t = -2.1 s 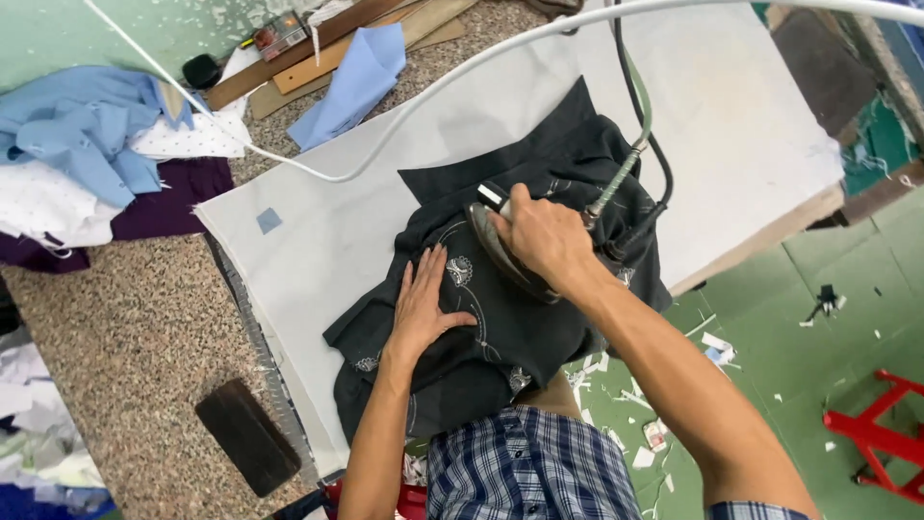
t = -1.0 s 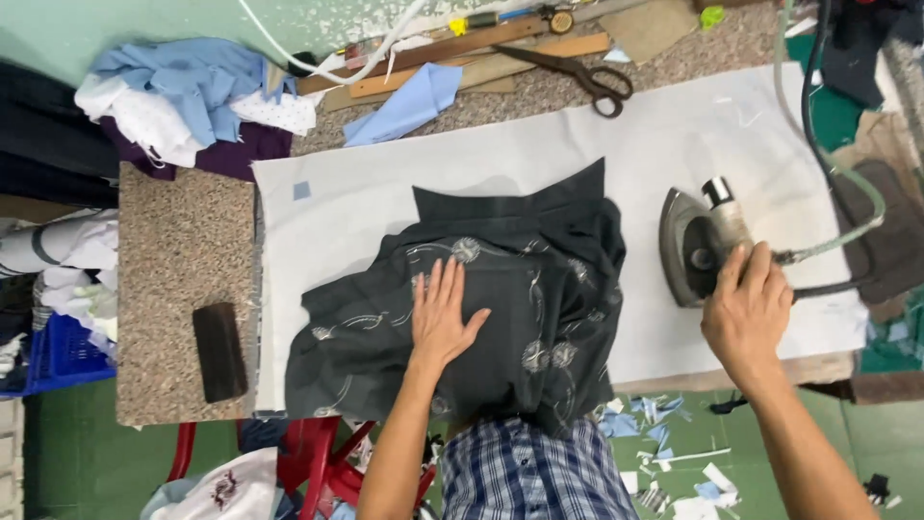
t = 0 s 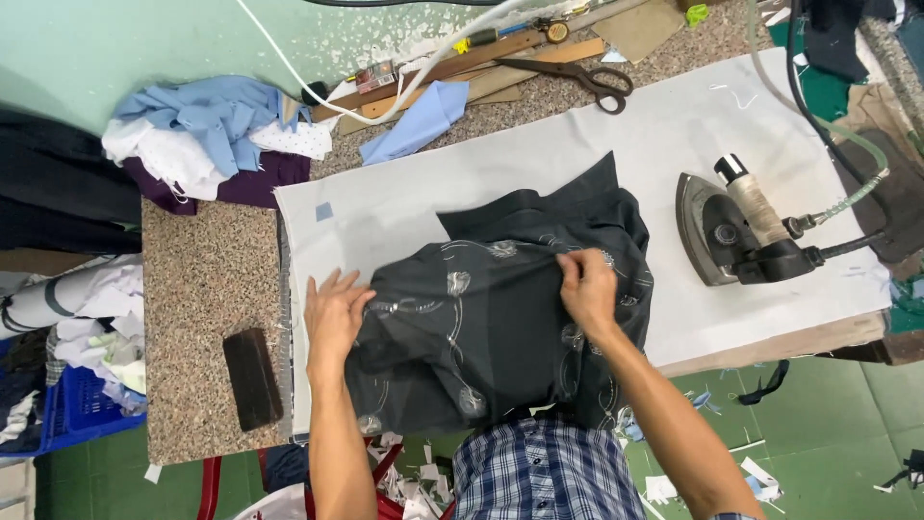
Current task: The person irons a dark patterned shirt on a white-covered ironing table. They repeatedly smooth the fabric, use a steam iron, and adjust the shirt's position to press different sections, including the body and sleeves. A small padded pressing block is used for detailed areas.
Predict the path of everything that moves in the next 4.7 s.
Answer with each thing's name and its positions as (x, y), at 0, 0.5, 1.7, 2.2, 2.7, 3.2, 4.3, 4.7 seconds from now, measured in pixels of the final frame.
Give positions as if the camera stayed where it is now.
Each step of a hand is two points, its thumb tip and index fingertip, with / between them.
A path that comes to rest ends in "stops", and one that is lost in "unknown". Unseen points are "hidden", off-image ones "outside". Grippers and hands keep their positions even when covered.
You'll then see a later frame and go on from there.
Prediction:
dark patterned shirt: (498, 311) (499, 300) (502, 298) (501, 298) (494, 294) (494, 294) (500, 296) (513, 297)
steam iron: (736, 231) (736, 231) (726, 228) (703, 234) (461, 339) (456, 332) (627, 321) (743, 228)
left hand: (378, 287)/(373, 287) (469, 322)/(456, 295) (577, 368)/(556, 321) (480, 361)/(439, 339) (408, 468)/(365, 468) (422, 448)/(379, 441) (505, 323)/(464, 304) (509, 321)/(464, 303)
right hand: (564, 254)/(570, 255) (572, 285)/(584, 261) (720, 202)/(750, 186) (684, 213)/(709, 183) (433, 348)/(454, 322) (422, 350)/(439, 323) (603, 303)/(619, 288) (731, 185)/(761, 196)

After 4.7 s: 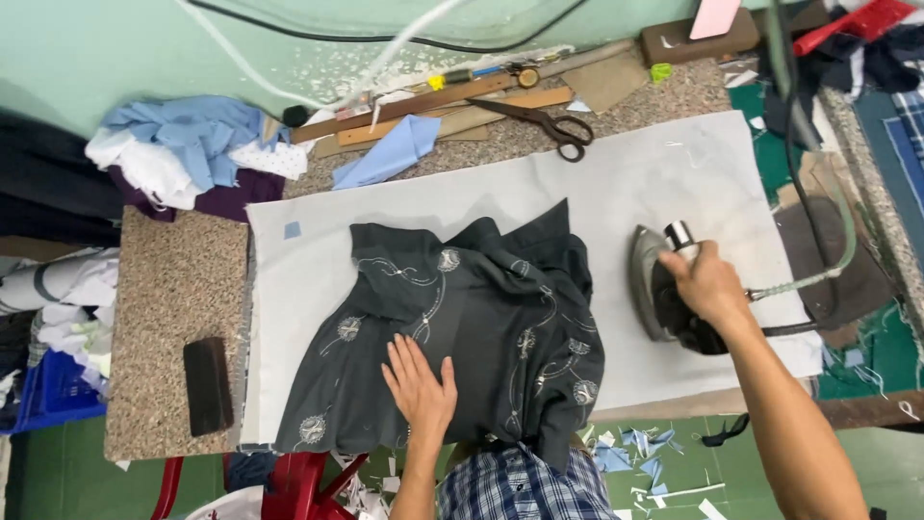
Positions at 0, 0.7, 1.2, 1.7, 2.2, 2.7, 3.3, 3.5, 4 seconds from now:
dark patterned shirt: (462, 332) (448, 335) (460, 347) (457, 354) (441, 344) (386, 355) (440, 340) (435, 340) (423, 345)
dark rectangular pressing block: (208, 386) (203, 358) (418, 189) stops
left hand: (447, 360)/(406, 338) (226, 369)/(191, 366) (406, 216)/(405, 182) (380, 292)/(400, 254) (298, 276)/(309, 273) (294, 292)/(299, 265) (386, 267)/(378, 242) (387, 381)/(373, 361) (379, 435)/(377, 440)
right hand: (662, 252)/(694, 262) (529, 363)/(549, 349) (460, 440)/(472, 433) (425, 459)/(474, 445) (407, 467)/(404, 484) (511, 402)/(540, 394) (577, 360)/(597, 337) (539, 345)/(565, 317) (570, 353)/(582, 358)

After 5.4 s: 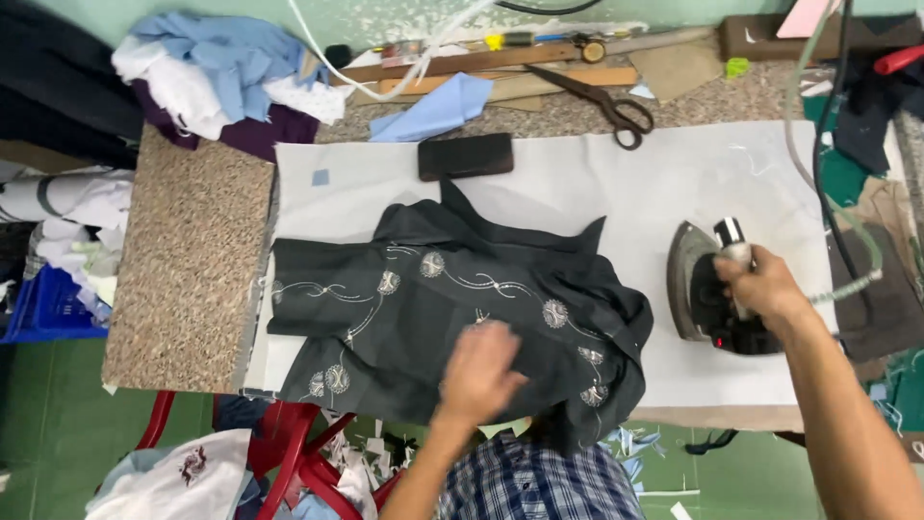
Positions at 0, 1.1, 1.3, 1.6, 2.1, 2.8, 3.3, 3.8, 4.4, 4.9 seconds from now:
dark patterned shirt: (469, 318) (436, 326) (444, 324) (438, 322) (443, 328) (459, 332) (485, 327) (470, 329) (458, 315) (406, 330)
steam iron: (718, 289) (456, 298) (499, 301) (506, 347) (449, 285) (561, 353) (714, 277) stops
left hand: (522, 379)/(510, 342) (404, 303)/(392, 274) (409, 302)/(410, 277) (409, 301)/(410, 277) (405, 301)/(390, 276) (412, 304)/(402, 277) (520, 327)/(498, 284) (458, 278)/(449, 241) (360, 255)/(348, 253) (340, 254)/(345, 226)
right hand: (715, 264)/(726, 263) (428, 279)/(451, 267) (477, 273)/(506, 272) (475, 317)/(509, 321) (417, 264)/(442, 262) (541, 318)/(566, 315) (723, 228)/(750, 241) (660, 326)/(685, 296) (439, 391)/(435, 385) (481, 407)/(496, 401)

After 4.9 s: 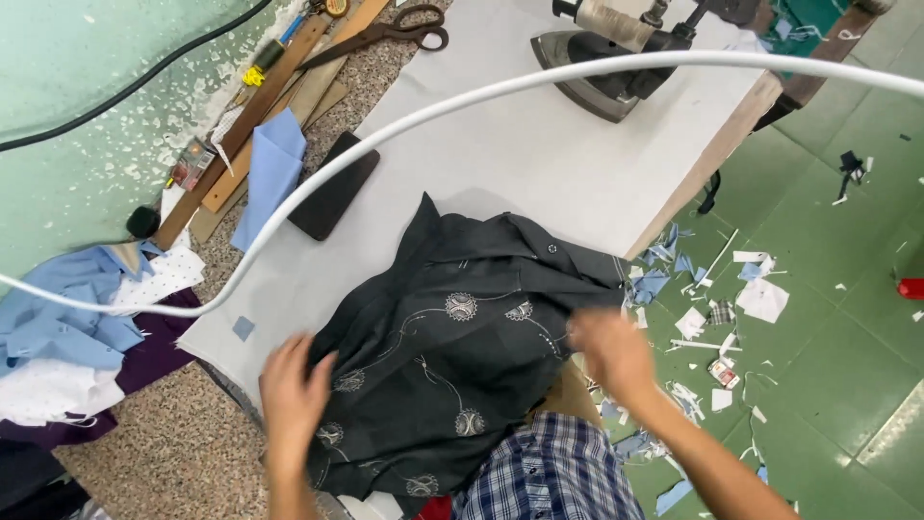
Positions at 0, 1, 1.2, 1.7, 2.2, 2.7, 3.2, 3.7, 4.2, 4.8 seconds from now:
dark patterned shirt: (448, 354) (456, 310) (453, 318) (451, 321) (449, 305) (456, 314) (429, 339) (431, 323) (445, 332) (397, 325)
steam iron: (609, 61) (609, 61) (609, 61) (609, 61) (606, 62) (613, 69) (468, 256) (430, 262) (449, 261) (486, 298)
left hand: (332, 361)/(309, 336) (344, 328)/(301, 323) (325, 360)/(301, 357) (433, 326)/(401, 295) (531, 265)/(476, 238) (572, 279)/(521, 267) (503, 311)/(448, 320) (497, 319)/(444, 326) (499, 316)/(449, 323) (321, 313)/(286, 311)
right hand: (565, 341)/(569, 324) (554, 359)/(573, 319) (570, 347)/(571, 342) (531, 317)/(539, 281) (628, 93)/(645, 26) (590, 53)/(594, 31) (426, 294)/(435, 260) (390, 283)/(410, 259) (403, 288)/(417, 261) (443, 331)/(450, 294)

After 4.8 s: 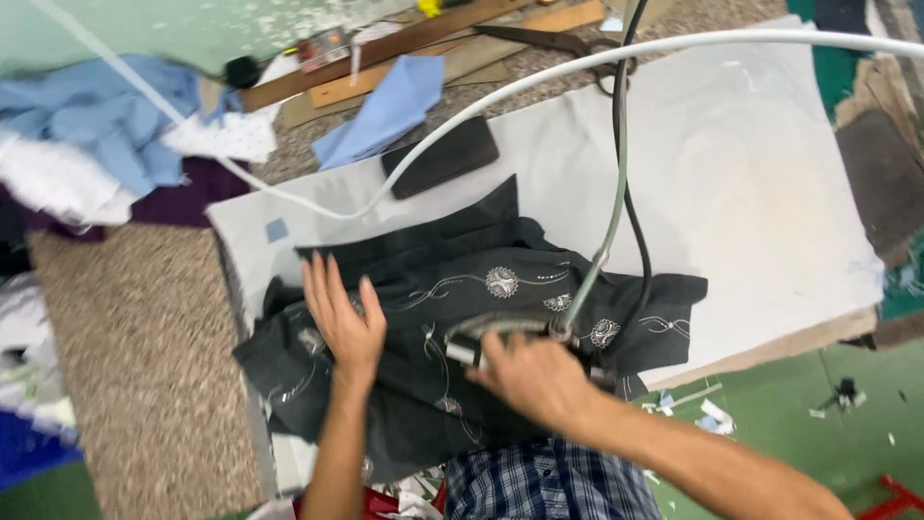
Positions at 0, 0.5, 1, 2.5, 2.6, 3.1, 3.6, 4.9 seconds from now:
dark patterned shirt: (433, 339) (435, 309) (435, 309) (531, 342) (510, 348) (469, 350) (461, 361) (471, 353)
steam iron: (517, 354) (521, 360) (555, 346) (757, 220) (762, 221) (762, 236) stops
dark rectangular pressing block: (440, 156) (446, 154) (410, 183) (701, 145) stops
left hand: (368, 282)/(339, 261) (447, 174)/(429, 131) (416, 213)/(398, 170) (569, 359)/(553, 335) (515, 399)/(487, 381) (414, 396)/(407, 395) (339, 375)/(336, 384) (572, 370)/(558, 316)
right hand: (469, 367)/(492, 335) (472, 397)/(495, 354) (513, 384)/(530, 347) (794, 259)/(794, 209) (817, 256)/(807, 216) (551, 273)/(566, 260) (541, 280)/(550, 267) (567, 369)/(585, 335)

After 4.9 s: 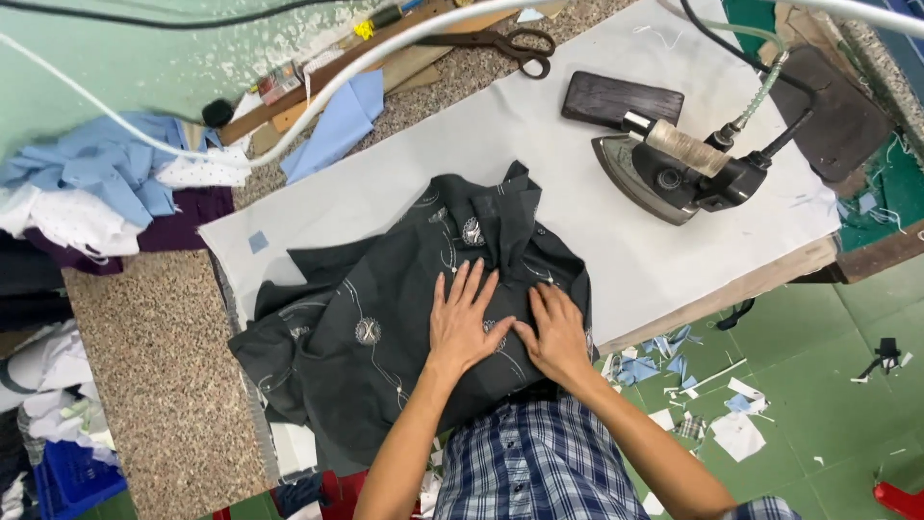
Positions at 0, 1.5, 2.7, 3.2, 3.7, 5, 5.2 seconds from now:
steam iron: (671, 170) (592, 307) (521, 334) (677, 216) (670, 202) stops
left hand: (516, 321)/(498, 273) (470, 333)/(444, 286) (428, 348)/(383, 304) (422, 368)/(392, 346) (421, 388)/(396, 373) (459, 353)/(430, 318) (457, 317)/(446, 287)
right hand: (518, 323)/(531, 291) (579, 312)/(600, 280) (492, 348)/(514, 332) (653, 192)/(687, 180) (609, 243)/(616, 204) (587, 284)/(589, 261) (486, 323)/(483, 298)

